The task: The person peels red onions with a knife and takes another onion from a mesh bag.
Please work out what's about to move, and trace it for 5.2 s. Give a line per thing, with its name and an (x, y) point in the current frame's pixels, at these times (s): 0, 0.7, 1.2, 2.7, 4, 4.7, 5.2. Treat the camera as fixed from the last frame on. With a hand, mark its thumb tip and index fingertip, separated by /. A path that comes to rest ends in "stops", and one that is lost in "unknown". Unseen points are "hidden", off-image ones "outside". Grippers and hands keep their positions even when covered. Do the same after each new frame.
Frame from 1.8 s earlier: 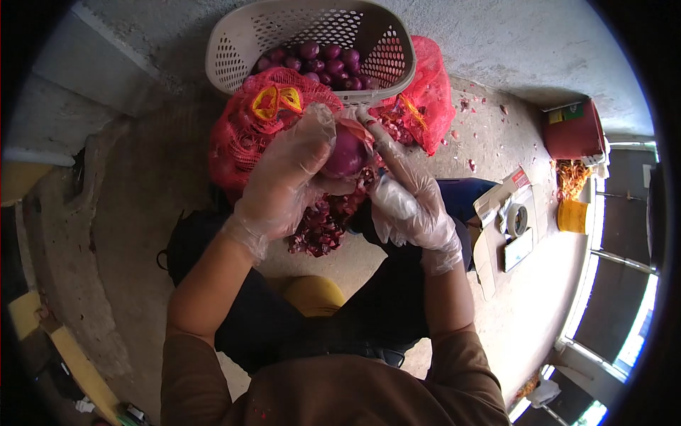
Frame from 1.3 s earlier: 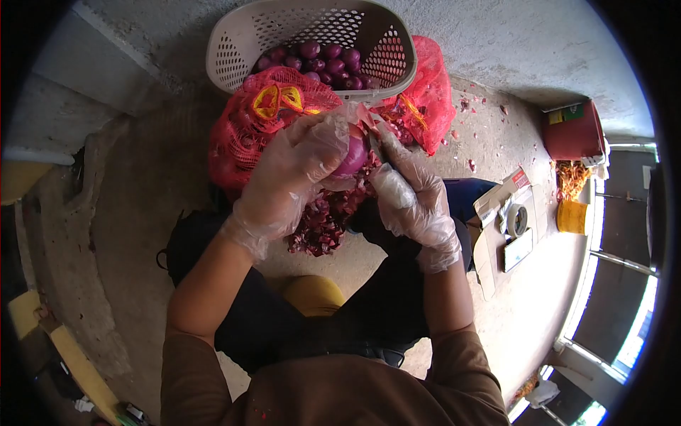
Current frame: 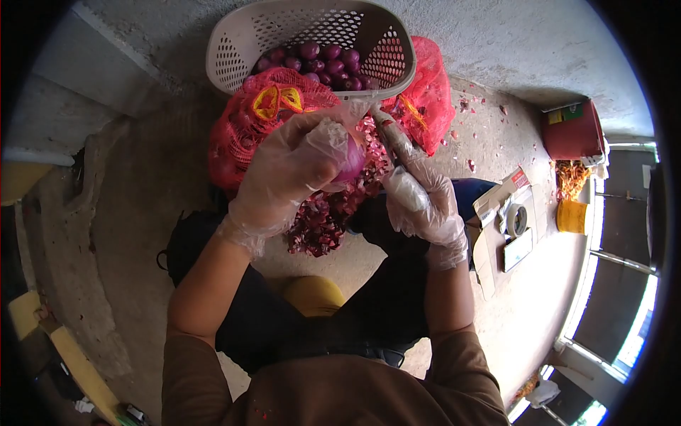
small knife with blue handle: (392, 158) (382, 172) (378, 177) (374, 173) (401, 155) (378, 171) (385, 164)
left hand: (337, 167)/(342, 119) (351, 193)/(347, 115) (357, 201)/(347, 114) (347, 180)/(341, 112) (350, 192)/(352, 110) (347, 182)/(352, 126) (344, 181)/(341, 116)
right hand: (386, 185)/(379, 139) (379, 197)/(370, 143) (373, 204)/(365, 142) (374, 200)/(367, 147) (395, 182)/(388, 130) (381, 193)/(368, 151) (384, 185)/(379, 133)

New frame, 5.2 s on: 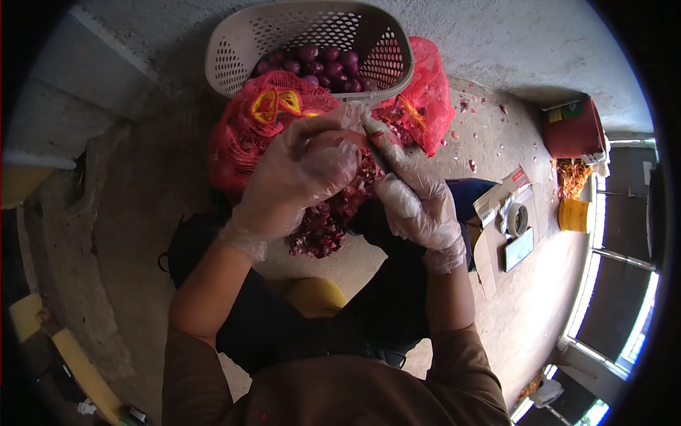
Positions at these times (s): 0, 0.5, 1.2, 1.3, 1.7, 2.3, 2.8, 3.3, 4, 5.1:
red onion: (333, 155) (332, 155) (326, 149) (318, 148) (316, 154) (318, 163) (327, 172) (326, 162) stops
small knife with blue handle: (382, 165) (378, 185) (392, 170) (380, 181) (357, 197) (354, 197) (359, 189) (354, 185) (386, 170) (358, 190)
left hand: (341, 182)/(338, 118) (353, 199)/(352, 112) (334, 188)/(315, 101) (330, 184)/(317, 97) (292, 124)/(324, 113) (264, 112)/(351, 141) (285, 119)/(358, 148) (274, 117)/(355, 137) (285, 123)/(350, 149) (280, 118)/(347, 141)
right hand: (381, 186)/(375, 134) (378, 206)/(377, 129) (384, 185)/(392, 115) (367, 199)/(384, 111) (351, 224)/(359, 142) (350, 220)/(349, 154) (353, 217)/(356, 137) (346, 214)/(347, 143) (371, 188)/(381, 117) (354, 221)/(350, 152)

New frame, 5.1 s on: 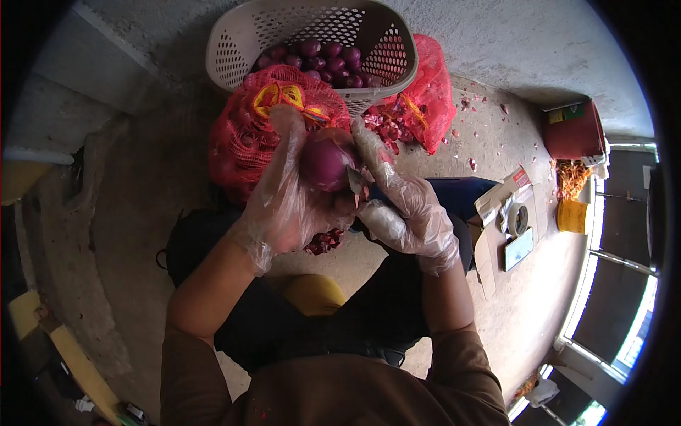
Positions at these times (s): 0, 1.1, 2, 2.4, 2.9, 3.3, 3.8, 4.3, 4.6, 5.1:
red onion: (328, 160) (328, 159) (327, 160) (326, 160) (322, 161) (323, 163) (332, 170) (336, 172) stops
small knife with blue handle: (364, 187) (364, 188) (364, 190) (362, 186) (364, 179) (395, 170) (366, 193) (361, 185) (377, 172) (377, 193)
left hand: (284, 112)/(353, 137) (281, 113)/(350, 137) (280, 115)/(349, 137) (284, 113)/(349, 134) (289, 111)/(352, 136) (277, 107)/(355, 144) (325, 156)/(341, 134) (331, 171)/(359, 144) (331, 175)/(343, 129) (318, 151)/(340, 134)
right hand: (359, 218)/(357, 148) (363, 219)/(361, 147) (362, 219)/(356, 149) (358, 216)/(353, 152) (364, 200)/(355, 141) (387, 190)/(383, 119) (366, 217)/(373, 130) (361, 211)/(352, 142) (375, 193)/(368, 130) (376, 216)/(366, 142)

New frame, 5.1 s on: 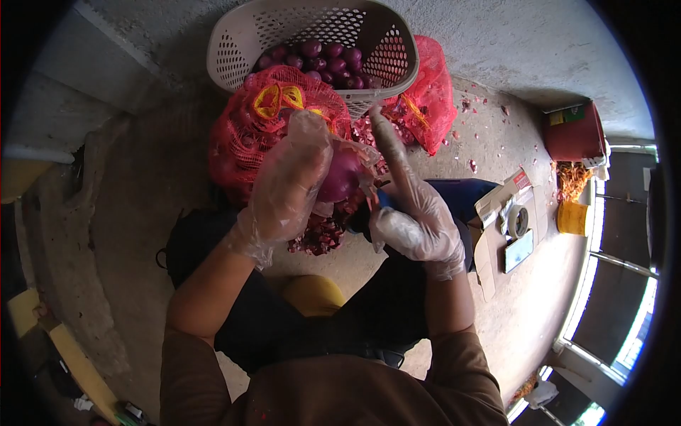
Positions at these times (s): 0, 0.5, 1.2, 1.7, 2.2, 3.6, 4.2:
red onion: (338, 174) (344, 171) (348, 160) (345, 167) (350, 161) (344, 161) (348, 171)
small knife with blue handle: (377, 195) (377, 173) (422, 153) (378, 181) (405, 158) (384, 183) (383, 183)
left hand: (318, 152)/(341, 136) (342, 182)/(349, 141) (328, 161)/(355, 121) (354, 175)/(352, 105) (340, 163)/(351, 115) (358, 203)/(351, 119) (360, 199)/(359, 127)
right hand: (376, 218)/(366, 143) (378, 196)/(372, 147) (412, 174)/(407, 110) (384, 193)/(366, 171) (406, 186)/(393, 136) (386, 205)/(374, 139) (385, 206)/(374, 142)

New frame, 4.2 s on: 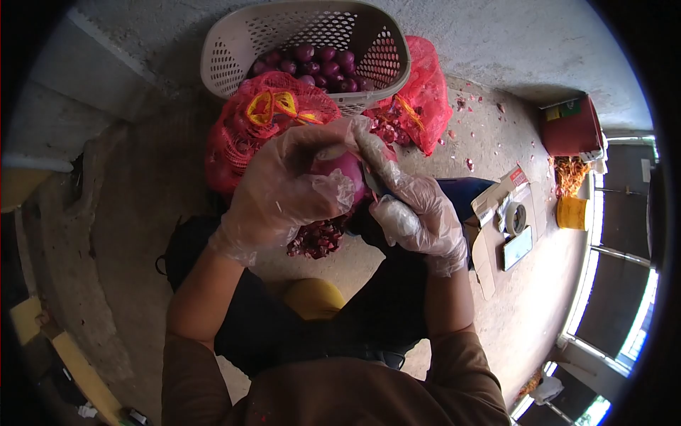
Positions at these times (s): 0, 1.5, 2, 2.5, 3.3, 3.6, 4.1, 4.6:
red onion: (337, 175) (335, 163) (339, 165) (323, 162) (325, 156) (322, 156) (323, 156) (319, 151)
small knife with blue handle: (373, 185) (397, 168) (380, 171) (389, 157) (355, 184) (354, 184) (387, 150) (369, 176)
left hand: (348, 202)/(348, 130) (348, 183)/(345, 117) (341, 177)/(344, 110) (298, 158)/(318, 110) (309, 151)/(320, 104) (290, 132)/(327, 106) (283, 133)/(336, 104) (303, 156)/(327, 100)
right hand: (376, 208)/(363, 145) (395, 194)/(382, 131) (372, 202)/(356, 142) (383, 177)/(376, 119) (354, 213)/(356, 131) (349, 213)/(352, 139) (381, 175)/(378, 119) (362, 199)/(379, 111)

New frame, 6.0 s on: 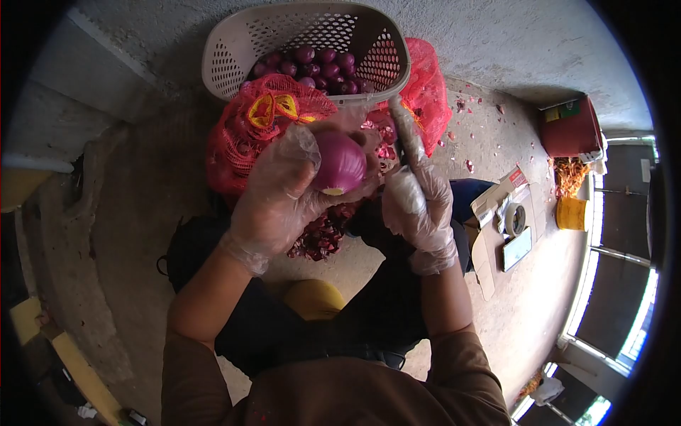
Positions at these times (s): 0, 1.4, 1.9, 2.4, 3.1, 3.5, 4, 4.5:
red onion: (336, 163) (296, 65) hidden hidden hidden hidden hidden hidden
small knife with blue handle: (401, 152) (374, 196) (377, 197) (368, 192) (369, 181) (369, 153) (345, 158) (357, 164)
red onion: hidden hidden hidden hidden hidden (289, 160) (320, 162) (329, 152)
red mesh bag of onions with yellow drawstring: (255, 131) (255, 131) (255, 131) (272, 145) (274, 147) (248, 144) stops
left hand: (315, 156)/(354, 124) (360, 172)/(364, 126) (327, 236)/(317, 210) (290, 116)/(292, 105) (287, 117)/(281, 105) (278, 124)/(307, 111) (300, 146)/(322, 113) (328, 160)/(327, 102)
right hand: (388, 177)/(391, 116) (373, 211)/(370, 187) (387, 216)/(382, 192) (375, 210)/(369, 183) (375, 199)/(370, 170) (391, 180)/(365, 133) (354, 186)/(343, 127) (351, 191)/(357, 129)

